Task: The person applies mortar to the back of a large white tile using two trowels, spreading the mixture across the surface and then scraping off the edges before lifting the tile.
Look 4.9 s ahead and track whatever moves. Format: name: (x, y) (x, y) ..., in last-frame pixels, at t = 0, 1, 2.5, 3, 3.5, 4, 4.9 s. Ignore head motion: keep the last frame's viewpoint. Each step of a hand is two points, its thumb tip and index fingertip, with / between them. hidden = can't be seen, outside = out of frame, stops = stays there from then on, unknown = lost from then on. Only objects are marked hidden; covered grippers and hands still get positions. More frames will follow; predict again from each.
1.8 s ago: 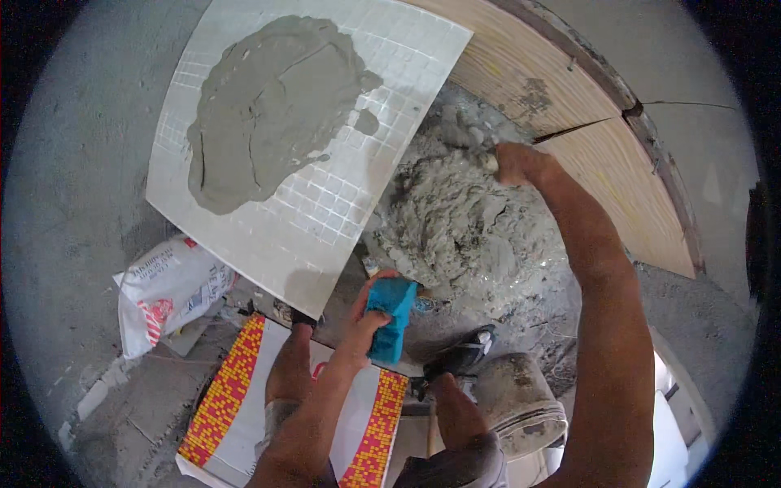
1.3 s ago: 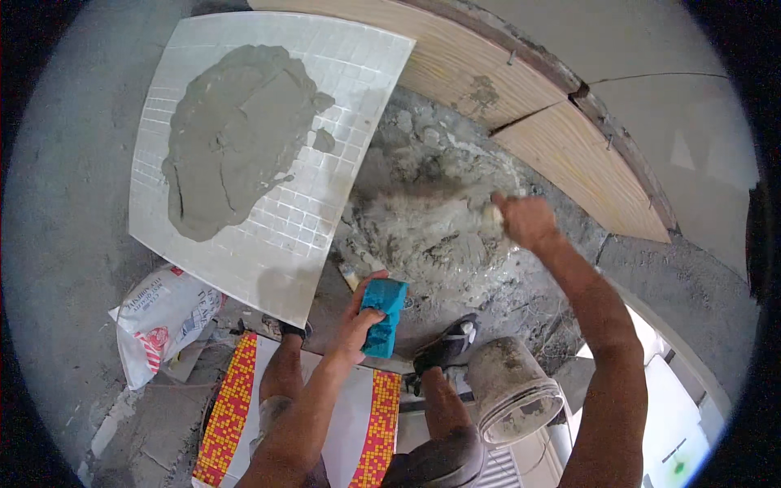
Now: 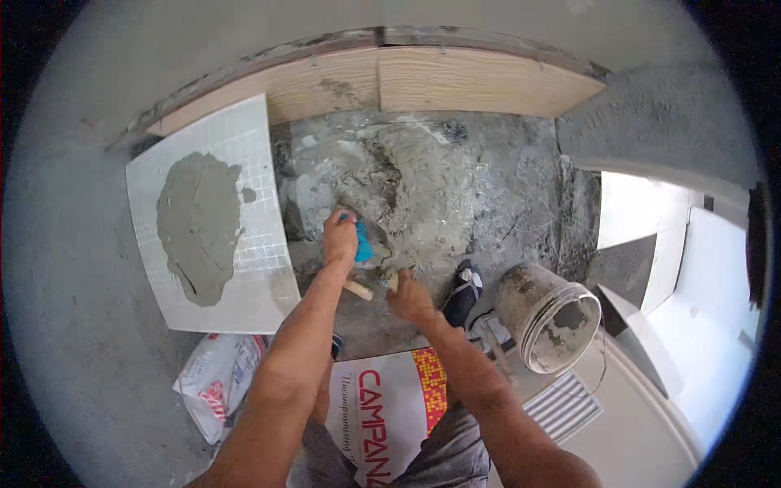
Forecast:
blue sponge: (359, 240) (518, 277) (367, 247) (336, 302) (346, 297) (357, 319) (356, 311)
trowel with pale handle: (384, 268) hidden hidden (398, 213) (356, 160) (393, 282) (364, 274)
left hand: (352, 222)/(358, 219) (507, 297)/(515, 297) (355, 240)/(349, 222) (331, 294)/(332, 280) (339, 290)/(342, 280) (353, 310)/(354, 304) (352, 305)/(349, 294)
right hand: (392, 293)/(403, 275) (414, 333)/(406, 322) (357, 238)/(348, 227) (425, 231)/(428, 218) (378, 176)/(371, 156) (397, 298)/(404, 282) (364, 271)/(371, 284)

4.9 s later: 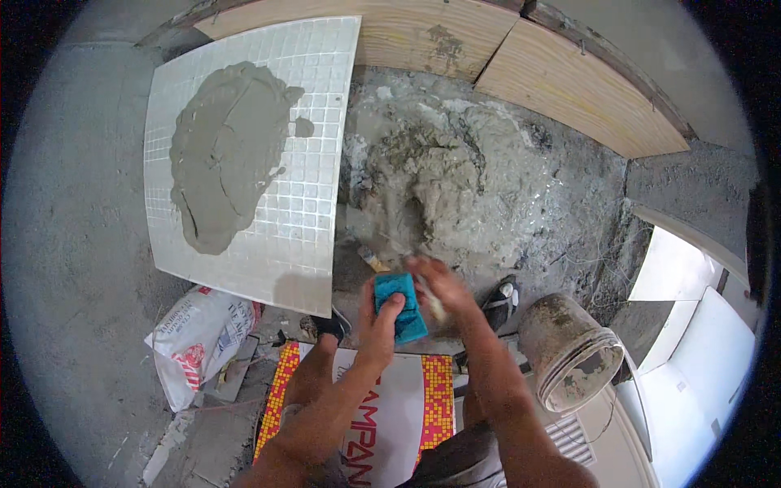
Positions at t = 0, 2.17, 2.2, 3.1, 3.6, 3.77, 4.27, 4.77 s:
blue sponge: (400, 306) (381, 236) (375, 235) (347, 232) (463, 176) (488, 181) (472, 196) (523, 115)
trowel with pale handle: (412, 262) (512, 253) (506, 249) (504, 222) (523, 230) (534, 244) (526, 222) (516, 200)
left hand: (400, 298)/(395, 283) (365, 219)/(396, 218) (364, 219)/(391, 211) (336, 209)/(357, 180) (464, 156)/(461, 149) (480, 163)/(476, 155) (486, 179)/(453, 152) (513, 87)/(455, 78)
right hand: (414, 260)/(416, 276) (512, 293)/(519, 276) (511, 282)/(518, 267) (517, 234)/(523, 223) (534, 251)/(541, 235) (545, 271)/(553, 261) (468, 217)/(476, 208) (518, 227)/(524, 202)

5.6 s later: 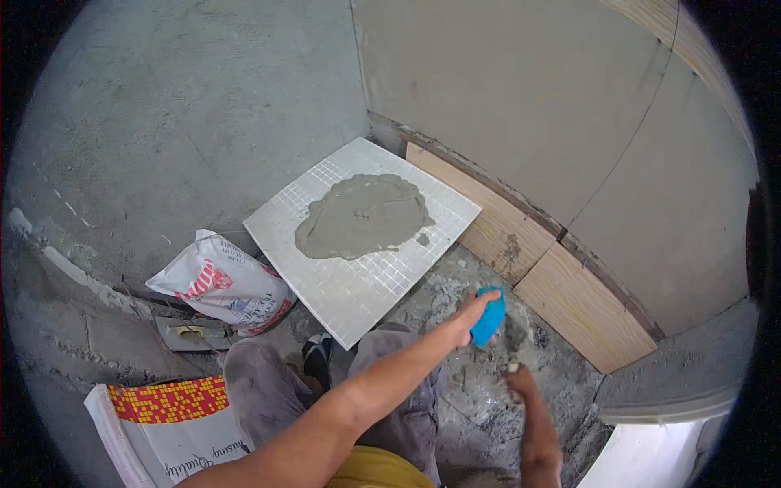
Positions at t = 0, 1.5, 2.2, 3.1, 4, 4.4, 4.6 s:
blue sponge: (489, 316) (447, 297) (449, 303) (445, 299) (415, 281) (413, 281) (421, 280)
trowel with pale handle: (514, 356) (479, 420) (471, 355) (454, 381) (450, 385) (439, 366) (447, 372)
left hand: (498, 293)/(492, 300) (450, 274)/(452, 283) (449, 281)/(452, 289) (446, 280)/(450, 285) (407, 260)/(416, 265) (404, 260)/(414, 262) (413, 261)/(423, 263)
right hand: (503, 373)/(509, 370) (459, 432)/(458, 433) (464, 374)/(477, 367) (452, 398)/(464, 390) (444, 398)/(454, 391) (433, 369)/(439, 370) (440, 369)/(437, 373)

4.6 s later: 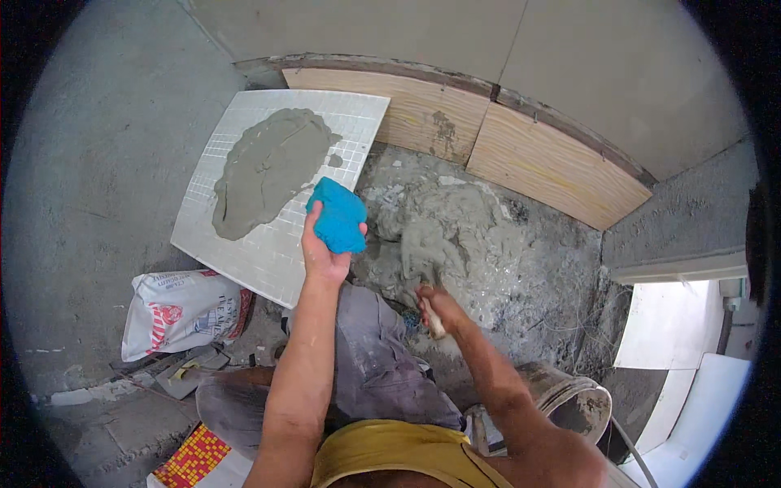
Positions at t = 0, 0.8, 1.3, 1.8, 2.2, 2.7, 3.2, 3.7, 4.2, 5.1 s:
blue sponge: (338, 216) (330, 226) (380, 218) (379, 216) (379, 216) (426, 212) (431, 222) (412, 207) (234, 209) (216, 234)
trowel with pale handle: (425, 293) (399, 259) (450, 295) (513, 281) (461, 273) (481, 316) (437, 280) (517, 244) (459, 220) (498, 299)
left hand: (315, 201)/(333, 196) (312, 214)/(326, 209) (367, 200)/(380, 198) (362, 199)/(377, 196) (365, 195)/(380, 195) (417, 197)/(422, 184) (421, 210)/(429, 197) (399, 183)/(411, 187) (214, 186)/(235, 184) (192, 218)/(214, 209)
right hand: (416, 293)/(415, 297) (401, 244)/(398, 248) (459, 284)/(454, 296) (504, 292)/(512, 287) (453, 290)/(464, 283) (460, 337)/(468, 328) (422, 290)/(428, 288) (514, 263)/(521, 252) (468, 238)/(470, 230) (504, 311)/(508, 292)

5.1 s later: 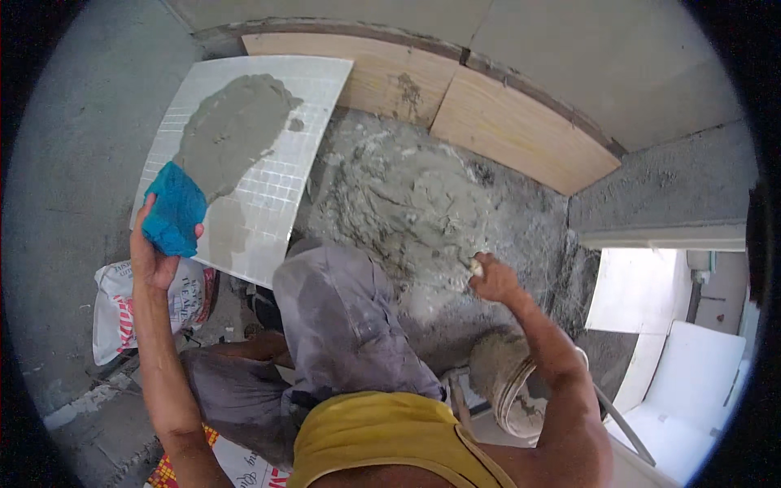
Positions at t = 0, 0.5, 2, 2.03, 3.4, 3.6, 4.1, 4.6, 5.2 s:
blue sponge: (174, 210) (182, 218) (189, 213) (189, 214) (187, 225) (187, 232) (215, 201) (359, 166) (370, 165)
trowel with pale handle: (467, 262) (433, 252) (417, 260) (417, 259) (409, 146) (412, 136) (457, 214) (494, 222) (420, 226)
left hand: (149, 194)/(171, 183) (159, 200)/(177, 195) (164, 194)/(189, 187) (165, 195)/(189, 188) (167, 206)/(183, 192) (166, 214)/(180, 198) (195, 179)/(216, 168) (353, 134)/(368, 143) (365, 135)/(368, 144)
right hand: (474, 275)/(477, 255) (444, 263)/(448, 254) (419, 247)/(417, 257) (418, 250)/(417, 260) (424, 159)/(424, 145) (425, 151)/(425, 138) (472, 233)/(468, 221) (496, 248)/(500, 240) (434, 236)/(434, 224)

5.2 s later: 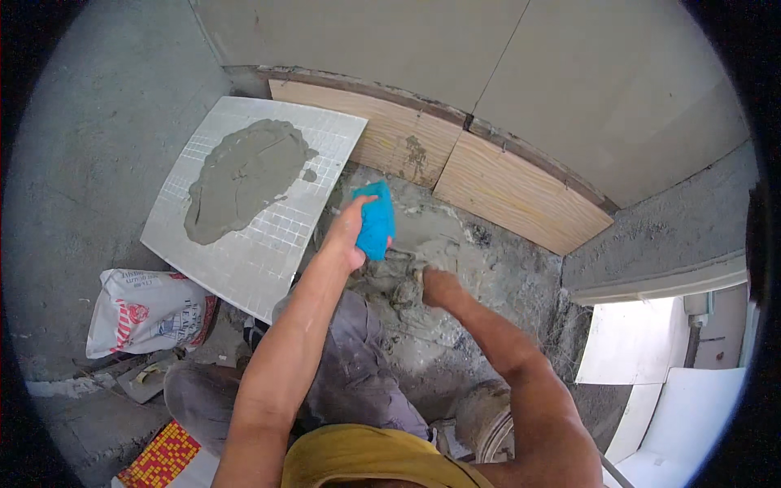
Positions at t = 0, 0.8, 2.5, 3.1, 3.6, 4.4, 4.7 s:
blue sponge: (375, 220) (421, 259) hidden hidden hidden hidden hidden
trowel with pale handle: (417, 281) (423, 312) (455, 290) (413, 261) (464, 301) (460, 281) (480, 303)
trowel with wooden handle and blue collar: hidden hidden (330, 309) (361, 293) (364, 277) (398, 278) (358, 274)
left hand: (372, 192)/(375, 201) (419, 250)/(412, 238) (341, 321)/(331, 319) (360, 303)/(353, 287) (351, 296)/(348, 276) (382, 286)/(377, 279) (350, 288)/(342, 273)
right hand: (430, 290)/(431, 280) (428, 332)/(435, 321) (446, 305)/(451, 309) (407, 275)/(411, 281) (461, 338)/(463, 333) (479, 301)/(479, 291) (478, 326)/(488, 311)

